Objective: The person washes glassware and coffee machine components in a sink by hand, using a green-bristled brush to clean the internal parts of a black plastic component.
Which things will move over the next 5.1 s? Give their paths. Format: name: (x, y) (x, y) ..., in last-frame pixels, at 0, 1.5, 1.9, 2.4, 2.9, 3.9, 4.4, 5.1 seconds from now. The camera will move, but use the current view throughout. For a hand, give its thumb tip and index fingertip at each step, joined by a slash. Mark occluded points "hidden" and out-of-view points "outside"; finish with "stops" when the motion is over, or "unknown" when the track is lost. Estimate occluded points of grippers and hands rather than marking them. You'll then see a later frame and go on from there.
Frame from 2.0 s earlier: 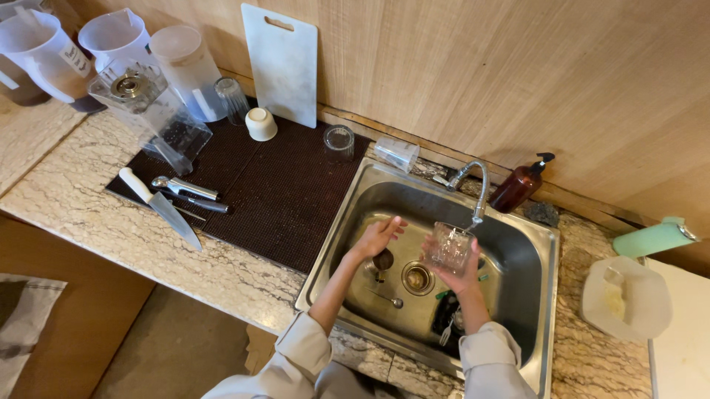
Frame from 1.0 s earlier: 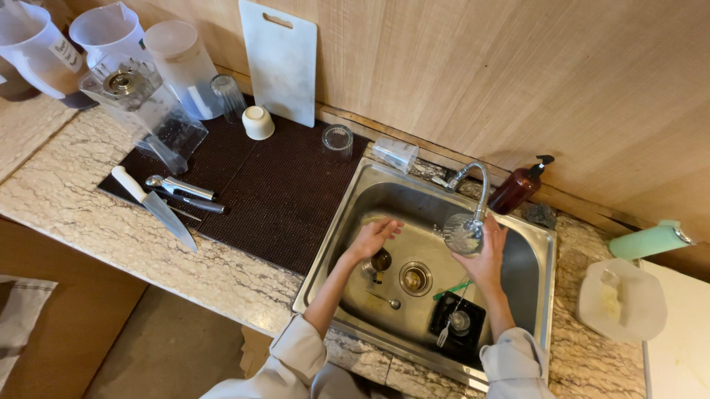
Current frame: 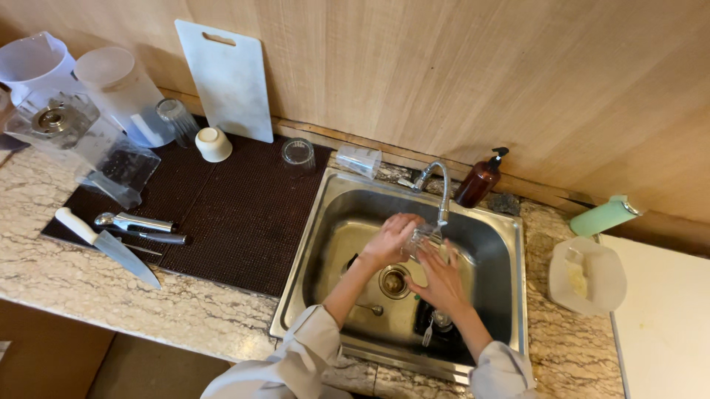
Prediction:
short clear glass: (423, 242) (390, 248) (272, 193) (272, 155) (266, 146) stops
dark metal mug with handle: (354, 263) (354, 263) (354, 263) (354, 263) (361, 279) (418, 251) (418, 259) (414, 263)
yellow-green sponge: (576, 277) (576, 277) (576, 277) (576, 277) (576, 277) (576, 277) (576, 277) (563, 262)
left hand: (407, 256)/(421, 221) (406, 269)/(380, 227) (287, 214)/(255, 178) (280, 175)/(268, 139) (269, 171)/(247, 118) (397, 289)/(392, 244) (434, 276)/(413, 246) (430, 271)/(403, 247)
right hand: (407, 276)/(416, 246) (426, 245)/(417, 258) (415, 268)/(409, 268) (386, 280)/(386, 281) (359, 294)/(363, 295) (435, 260)/(431, 263) (444, 264)/(438, 267) (550, 268)/(556, 262)

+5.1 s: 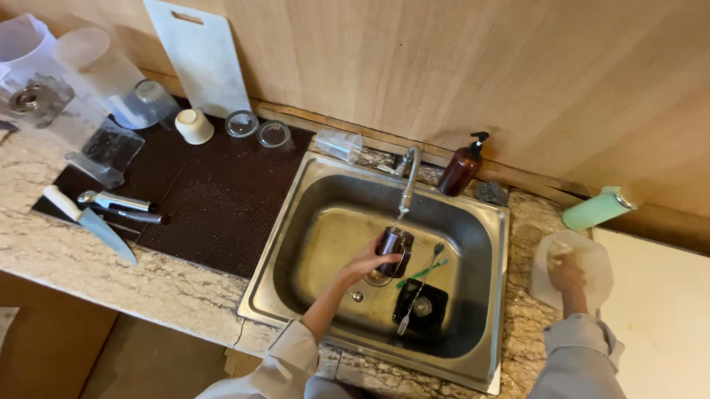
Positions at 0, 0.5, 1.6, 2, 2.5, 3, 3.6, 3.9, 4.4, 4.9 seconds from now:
dark metal mug with handle: (394, 250) (413, 257) (405, 267) (412, 273) (409, 252) (398, 268) (392, 267) (395, 276) (399, 280) (402, 274)
yellow-green sponge: (561, 257) (435, 253) (422, 264) (416, 250) (416, 291) (433, 255) (404, 269) hidden hidden hidden
left hand: (406, 260)/(386, 234) (412, 230)/(425, 248) (397, 237)/(400, 255) (418, 252)/(411, 253) (423, 275)/(407, 233) (406, 294)/(403, 248) (396, 292)/(402, 249) (392, 296)/(408, 255) (388, 292)/(416, 267) (393, 291)/(415, 255)
right hand: (548, 263)/(556, 257) (443, 245)/(447, 235) (431, 238)/(418, 248) (431, 230)/(426, 258) (428, 257)/(425, 248) (427, 242)/(427, 237) (410, 277)/(407, 263) (412, 296)/(398, 281) (410, 291)/(401, 280) (410, 283)/(403, 275)

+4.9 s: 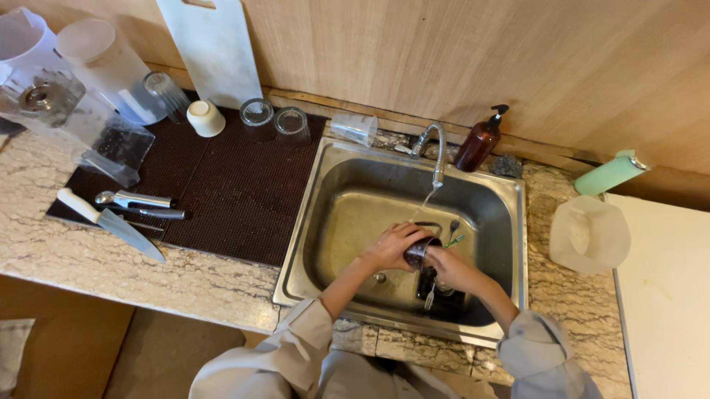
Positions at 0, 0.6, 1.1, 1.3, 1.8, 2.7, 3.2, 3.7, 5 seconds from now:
dark metal mug with handle: (420, 252) (426, 226) (426, 212) (423, 209) (411, 208) (392, 206) (388, 210) (403, 208) (429, 216)
yellow-green sponge: hidden (445, 256) (590, 236) (606, 238) (582, 236) stops
left hand: (412, 269)/(432, 232) (439, 246)/(424, 208) (402, 187)/(438, 205) (402, 188)/(435, 203) (388, 187)/(418, 206) (393, 184)/(397, 203) (388, 188)/(390, 209) (397, 185)/(393, 200) (401, 176)/(409, 181)
right hand: (429, 259)/(421, 253) (440, 235)/(438, 234) (629, 224)/(623, 230) (628, 232)/(631, 230) (454, 208)/(449, 198) (406, 197)/(413, 182) (416, 184)/(411, 183) (405, 191)/(412, 193) (443, 204)/(420, 212)

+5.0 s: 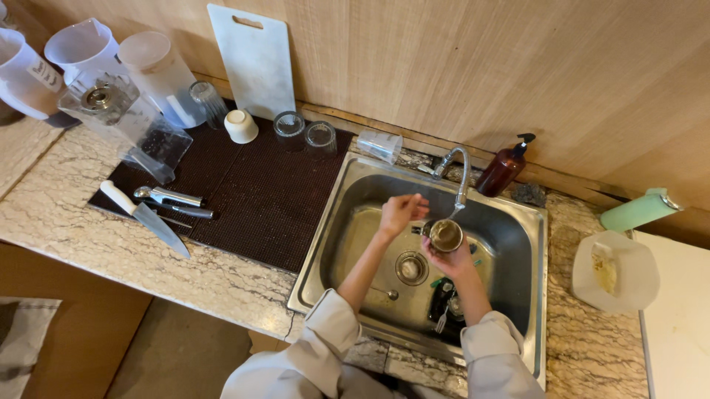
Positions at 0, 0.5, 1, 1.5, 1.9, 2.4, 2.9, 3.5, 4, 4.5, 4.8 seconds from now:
dark metal mug with handle: (445, 236) (471, 233) (468, 239) (444, 223) (447, 234) (447, 225) (445, 228) (439, 227) (445, 235) (445, 228) (432, 229)
left hand: (420, 195)/(427, 200) (391, 203)/(398, 206) (391, 206)/(398, 209) (383, 205)/(391, 207) (381, 213)/(389, 215) (382, 224)/(392, 225) (382, 228)/(390, 232) (395, 225)/(402, 227) (396, 223)/(404, 225) (398, 224)/(404, 226) (405, 221)/(410, 219)
right hand: (459, 225)/(436, 232) (473, 228)/(455, 230) (482, 237)/(460, 240) (460, 210)/(435, 217) (428, 251)/(454, 217) (436, 231)/(459, 202) (433, 237)/(454, 209) (422, 243)/(446, 210) (431, 254)/(450, 219) (423, 244)/(446, 212) (417, 238)/(445, 206)

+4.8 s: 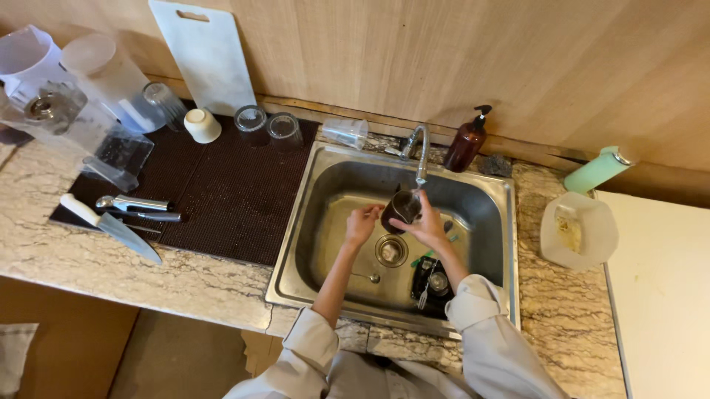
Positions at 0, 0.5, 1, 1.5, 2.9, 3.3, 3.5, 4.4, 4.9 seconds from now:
dark metal mug with handle: (402, 211) (404, 204) (414, 210) (403, 211) (209, 165) (194, 134) (194, 130) (167, 130) (145, 127)
left hand: (376, 207)/(381, 204) (389, 205)/(381, 194) (429, 216)/(410, 190) (419, 219)/(402, 189) (225, 195)/(228, 150) (230, 144)/(192, 132) (232, 139)/(195, 128) (204, 149)/(161, 130) (186, 140)/(134, 125)
right hand: (387, 221)/(412, 187) (408, 200)/(416, 198) (431, 207)/(413, 214) (419, 204)/(418, 208) (347, 227)/(354, 225) (348, 226)/(355, 222) (349, 228)/(355, 224) (363, 237)/(373, 237) (367, 235)/(373, 235)

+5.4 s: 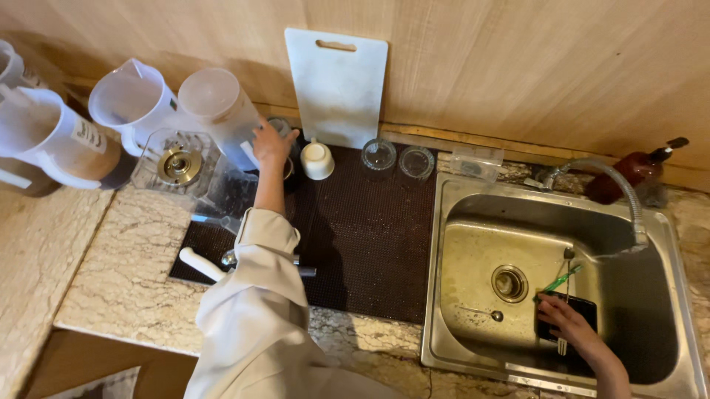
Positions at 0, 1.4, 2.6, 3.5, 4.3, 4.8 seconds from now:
tall ribbed glass: (280, 130) (334, 154) (363, 163) stops
long bar spoon with fork end: (567, 290) (567, 290) (547, 279) (605, 295) (559, 235) (566, 243)
left hand: (298, 132)/(258, 118) (346, 163)/(329, 137) (445, 294)/(442, 283) (557, 240)/(553, 236) (535, 196)/(534, 199) (497, 191)/(498, 189)
right hand: (544, 305)/(538, 296) (581, 324)/(579, 318) (543, 285)/(553, 282) (622, 308)/(612, 301) (558, 233)/(549, 228) (595, 265)/(586, 260)

